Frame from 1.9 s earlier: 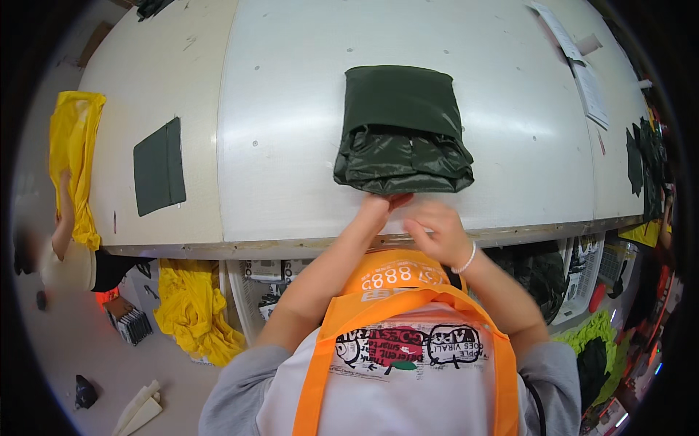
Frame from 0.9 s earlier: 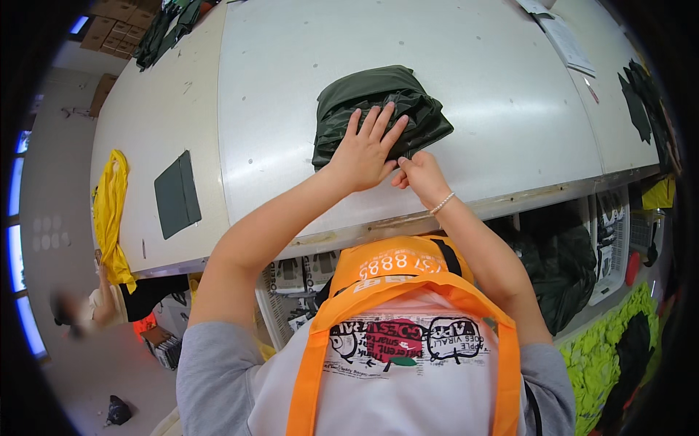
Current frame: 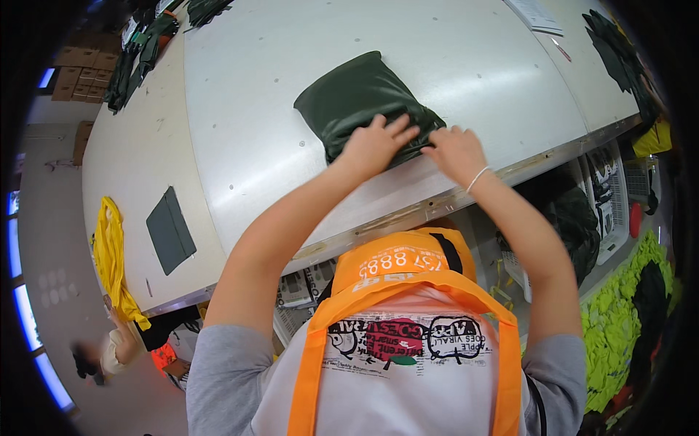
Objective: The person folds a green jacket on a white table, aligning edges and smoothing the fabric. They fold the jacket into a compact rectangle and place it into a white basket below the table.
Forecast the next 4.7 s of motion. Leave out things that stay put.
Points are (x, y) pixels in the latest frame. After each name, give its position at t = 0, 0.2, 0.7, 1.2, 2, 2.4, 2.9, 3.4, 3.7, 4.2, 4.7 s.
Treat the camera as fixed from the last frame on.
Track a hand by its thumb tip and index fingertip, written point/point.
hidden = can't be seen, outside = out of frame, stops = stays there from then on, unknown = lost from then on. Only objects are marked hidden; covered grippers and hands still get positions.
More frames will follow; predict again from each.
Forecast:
green zip pouch with folded jacket: (363, 107) (371, 120) (386, 115) (402, 119) (399, 129) (411, 151) (409, 150) (408, 156) (414, 161) (419, 166) (418, 158)
left hand: (385, 147)/(417, 129) (405, 167)/(428, 150) (404, 139)/(423, 115) (436, 164)/(450, 149) (447, 182)/(453, 154) (467, 183)/(469, 152) (468, 167)/(462, 146) (440, 138)/(438, 123) (419, 121)/(406, 102) (407, 101)/(407, 105) (409, 96)/(404, 102)
right hand: (430, 149)/(439, 145) (441, 160)/(443, 151) (372, 194)/(370, 192) (438, 182)/(440, 182) (454, 189)/(457, 188) (473, 181)/(477, 176) (478, 165)/(484, 172) (444, 129)/(444, 126) (428, 112)/(428, 115) (417, 99)/(417, 98) (481, 197)/(481, 196)

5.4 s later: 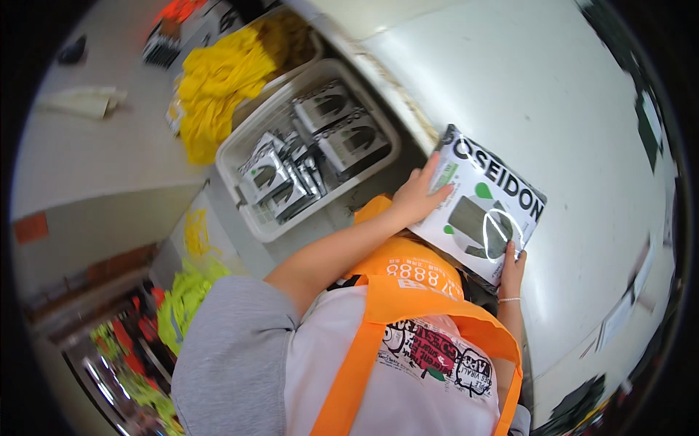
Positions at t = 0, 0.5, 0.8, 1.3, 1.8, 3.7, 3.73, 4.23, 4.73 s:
white Poseidon package: (481, 205) (269, 206) (270, 213) hidden hidden hidden hidden hidden hidden
green hooded rain jacket: hidden hidden hidden (447, 356) (438, 337) (534, 404) (535, 403) (551, 366) (542, 384)
left hand: (448, 191)/(432, 157) (232, 237)/(219, 243) (306, 248)/(296, 240) (493, 290)/(516, 281) (534, 330)/(552, 319) outside/(567, 432) outside/(570, 431) (619, 367)/(618, 367) (578, 397)/(587, 410)
right hand: (510, 242)/(512, 245) (315, 228)/(333, 202) (394, 260)/(400, 256) (417, 346)/(415, 345) (431, 334)/(425, 333) outside outside (528, 420)/(542, 414) outside/(558, 435)

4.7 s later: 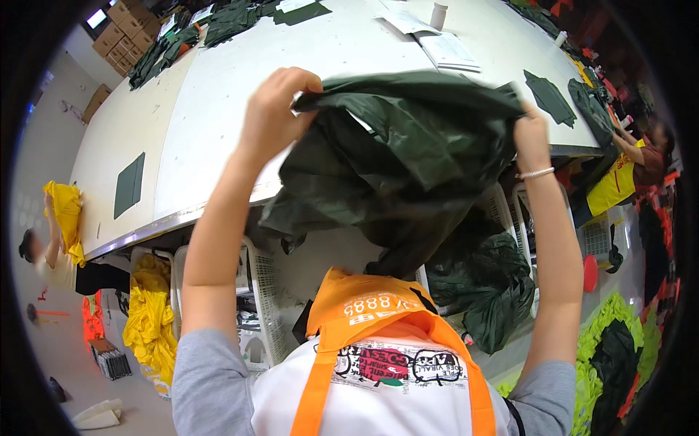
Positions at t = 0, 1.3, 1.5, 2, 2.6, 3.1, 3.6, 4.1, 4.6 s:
green hooded rain jacket: (393, 153) (280, 195) (286, 194) (255, 202) (169, 121) (248, 63) (316, 121) (299, 102) (298, 112)
left hand: (316, 106)/(314, 84) (320, 176)/(319, 162) (305, 172)/(303, 161) (255, 171)/(254, 164) (27, 181)/(25, 185) (106, 46)/(99, 55) (253, 86)/(245, 96) (257, 106)/(255, 122) (288, 99)/(297, 96)
right hand: (506, 119)/(495, 104) (412, 199)/(423, 153) (374, 244)/(395, 178) (379, 226)/(381, 209) (572, 4)/(571, 4) outside (361, 59)/(372, 64) (354, 86)/(353, 91) (325, 88)/(319, 96)

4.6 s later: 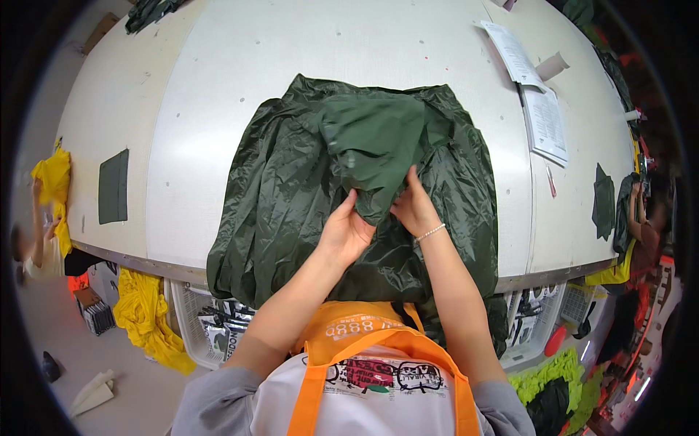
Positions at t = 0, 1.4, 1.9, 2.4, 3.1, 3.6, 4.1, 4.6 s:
green hooded rain jacket: (360, 196) (363, 185) (369, 189) (370, 189) (371, 184) (409, 181) (405, 176) (397, 173)
pink thread snips: (550, 182) (550, 182) (550, 182) (550, 182) (550, 182) (550, 182) (537, 161) (469, 134)
left hand: (354, 191)/(368, 186) (344, 174)/(343, 152) (292, 144)/(289, 147) (295, 127)/(283, 136) (287, 131)/(282, 123) (410, 165)/(415, 151) (451, 125)/(449, 119) (452, 122)/(448, 121)
right hand: (408, 170)/(393, 171) (429, 169)/(432, 158) (485, 144)/(488, 136) (390, 215)/(391, 200) (399, 237)/(393, 225) (506, 166)/(506, 164) (531, 162)/(536, 159) (463, 136)/(469, 133)

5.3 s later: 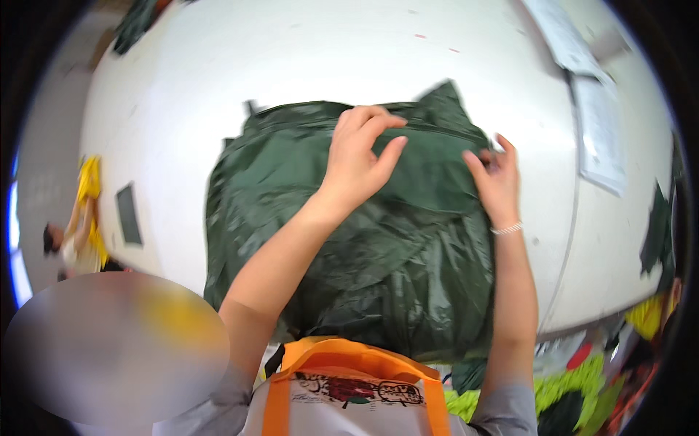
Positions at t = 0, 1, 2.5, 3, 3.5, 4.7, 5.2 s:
green hooded rain jacket: (355, 229) (277, 248) (266, 245) (267, 243) (264, 245) (323, 235) (330, 232)
pink thread snips: (491, 159) (238, 159) (228, 178) (243, 169) (225, 170) (546, 228) (546, 228)
left hand: (393, 138)/(392, 122) (230, 153)/(233, 138) (239, 155)/(244, 149) (243, 161)/(237, 158) (244, 167)/(239, 165) (243, 177)/(230, 163) (351, 205)/(357, 179)
right hand: (470, 156)/(493, 138) (258, 153)/(267, 136) (248, 164)/(251, 137) (267, 160)/(277, 147) (254, 163)/(260, 152) (483, 163)/(494, 164) (354, 242)/(357, 216)

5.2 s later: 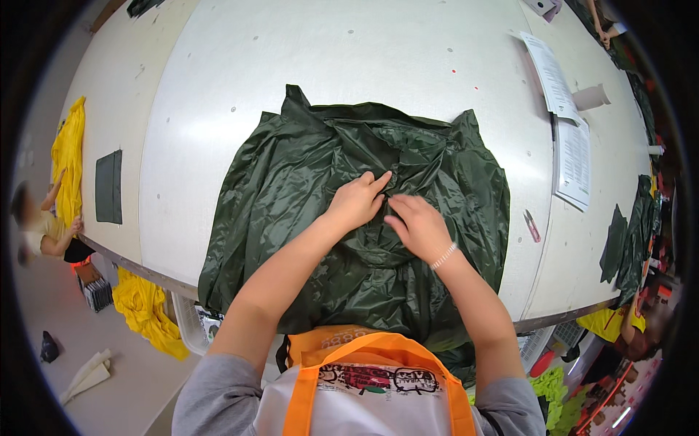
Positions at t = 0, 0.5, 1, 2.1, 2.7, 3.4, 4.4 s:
left hand: (381, 197)/(389, 175) (383, 185)/(375, 173) (373, 197)/(365, 188) (368, 190)/(377, 177) (372, 151)/(375, 142) (374, 140)/(367, 131) (355, 114)/(358, 109)
right hand: (387, 227)/(391, 205) (390, 194)/(401, 197) (388, 208)/(392, 192) (382, 165)/(387, 156) (389, 158)/(395, 156) (397, 141)/(397, 138) (389, 122)/(396, 126)

